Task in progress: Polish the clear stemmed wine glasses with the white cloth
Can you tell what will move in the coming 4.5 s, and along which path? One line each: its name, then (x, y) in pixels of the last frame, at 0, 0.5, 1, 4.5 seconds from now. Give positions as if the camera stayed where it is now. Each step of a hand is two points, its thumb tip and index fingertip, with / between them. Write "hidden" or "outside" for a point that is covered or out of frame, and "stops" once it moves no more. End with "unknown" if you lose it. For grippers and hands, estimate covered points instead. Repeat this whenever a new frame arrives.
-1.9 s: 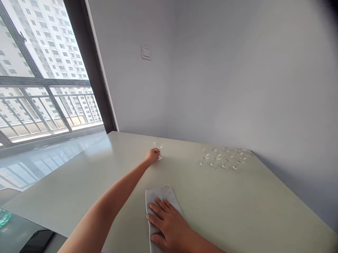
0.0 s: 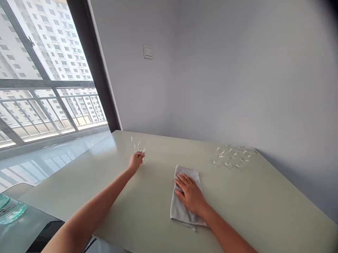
white cloth: (187, 197) (185, 198) (181, 207) (181, 207)
clear stemmed wine glass: (141, 151) (132, 149) stops
clear stemmed wine glass: (219, 157) (219, 157) (220, 154) (127, 145)
clear stemmed wine glass: (233, 155) (233, 155) (233, 155) (175, 156)
left hand: (145, 155)/(145, 155) (136, 153)/(136, 152) (131, 156)/(128, 152) (177, 163)/(177, 162)
right hand: (176, 191)/(174, 181) (177, 189)/(176, 179) (213, 162)/(217, 157) (181, 166)/(176, 160)

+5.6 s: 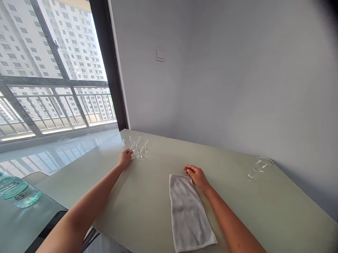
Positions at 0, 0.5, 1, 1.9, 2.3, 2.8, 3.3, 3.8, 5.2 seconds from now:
white cloth: (189, 213) (189, 213) (189, 213) (189, 213) (189, 213) (189, 213) (184, 213) (170, 172) outside
clear stemmed wine glass: (260, 167) (260, 167) (230, 165) (174, 163) (137, 158) (131, 153) stops
left hand: (132, 152)/(133, 153) (126, 155)/(123, 150) (121, 158)/(118, 155) (172, 174)/(173, 170) (141, 164)/(143, 166) (134, 158)/(134, 160) (133, 168)/(132, 162) (151, 174)/(151, 168) (151, 174)/(149, 167)
right hand: (188, 170)/(184, 167) (229, 167)/(227, 164) unknown

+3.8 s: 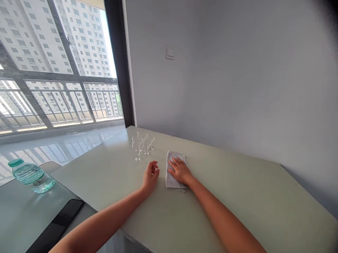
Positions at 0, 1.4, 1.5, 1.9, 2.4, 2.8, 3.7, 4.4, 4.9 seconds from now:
white cloth: (176, 170) outside (281, 249) (222, 226) (204, 201) (205, 201) hidden hidden (193, 192)
left hand: (158, 170)/(158, 164) (157, 170)/(156, 163) (155, 169)/(154, 163) (154, 165)/(153, 157) (153, 157)/(152, 150) (143, 160)/(139, 156) unknown
right hand: (169, 170)/(169, 162) outside/(294, 243) outside/(266, 237) (210, 229)/(210, 204) (193, 202)/(194, 184) (193, 202)/(194, 185) unknown

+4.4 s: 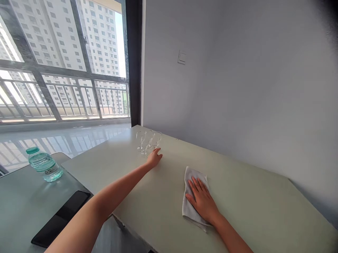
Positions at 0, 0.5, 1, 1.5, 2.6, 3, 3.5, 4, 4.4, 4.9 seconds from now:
white cloth: hidden (196, 196) (171, 182) (218, 178) (220, 184) (190, 177) (188, 190) (205, 192) (211, 193) (217, 202)
clear stemmed wine glass: (145, 145) (145, 145) (145, 145) (144, 146) (190, 165) (187, 172) (190, 179) (201, 189) (199, 174) (206, 183)
left hand: (161, 155)/(161, 148) (145, 154)/(146, 151) (140, 154)/(137, 149) (142, 152)/(140, 145) (186, 171)/(186, 171) (182, 180)/(181, 182) (181, 175)/(179, 180) (193, 186)/(191, 182) (184, 174)/(187, 166) (191, 182)/(195, 176)

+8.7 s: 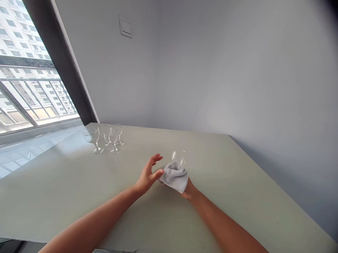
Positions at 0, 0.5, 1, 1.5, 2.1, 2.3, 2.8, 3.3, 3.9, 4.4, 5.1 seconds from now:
white cloth: (174, 177) (171, 184) (165, 186) (158, 194) (157, 188) (157, 188) (157, 188) (157, 188) (157, 188) (151, 193) (179, 162)
clear stemmed wine glass: (114, 141) (114, 141) (114, 141) (114, 141) (114, 141) (114, 141) (114, 141) (114, 141) (111, 142) (129, 144) (156, 148)
clear stemmed wine glass: (178, 160) (156, 165) (150, 161) (146, 155) (148, 156) (159, 155) (233, 140) (220, 140) stops
left hand: (163, 171)/(161, 158) (167, 176)/(162, 164) (158, 162)/(153, 159) (151, 156)/(146, 154) (157, 163)/(153, 160) (161, 168)/(158, 157) (164, 174)/(166, 172) (150, 161)/(152, 158) (118, 147)/(108, 145) unknown
right hand: (169, 171)/(163, 169) (163, 183)/(157, 174) (168, 181)/(164, 175) (164, 185)/(160, 184) (156, 168)/(158, 169) (163, 165)/(163, 166) (218, 152)/(217, 154) (217, 154)/(217, 152) (202, 154)/(201, 153) (157, 179)/(162, 181) (184, 146)/(185, 151)

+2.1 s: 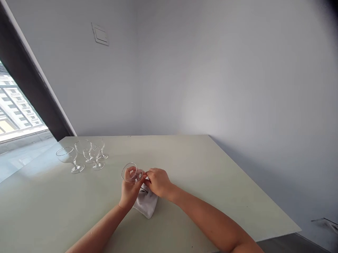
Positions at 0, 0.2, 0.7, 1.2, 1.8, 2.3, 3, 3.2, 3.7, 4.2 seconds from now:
white cloth: (146, 201) (146, 201) (146, 201) (146, 201) (146, 201) (140, 206) (165, 170) (158, 168) (154, 180) (153, 175)
clear stemmed wine glass: (96, 157) (96, 157) (96, 157) (96, 157) (93, 158) (113, 158) (143, 158) (146, 162) (150, 171) (151, 174)
clear stemmed wine glass: (133, 174) (144, 170) (207, 145) (198, 146) stops
left hand: (144, 175)/(140, 172) (149, 178)/(145, 168) (153, 183)/(154, 181) (138, 172)/(139, 168) (102, 162)/(89, 161) unknown
right hand: (144, 179)/(146, 179) (151, 174)/(151, 175) (201, 153)/(200, 155) (200, 154)/(200, 153) (187, 157)/(186, 156) (146, 190)/(151, 190) (169, 153)/(171, 158) (161, 158)/(157, 154) (151, 175)/(149, 172) (154, 184)/(149, 180)

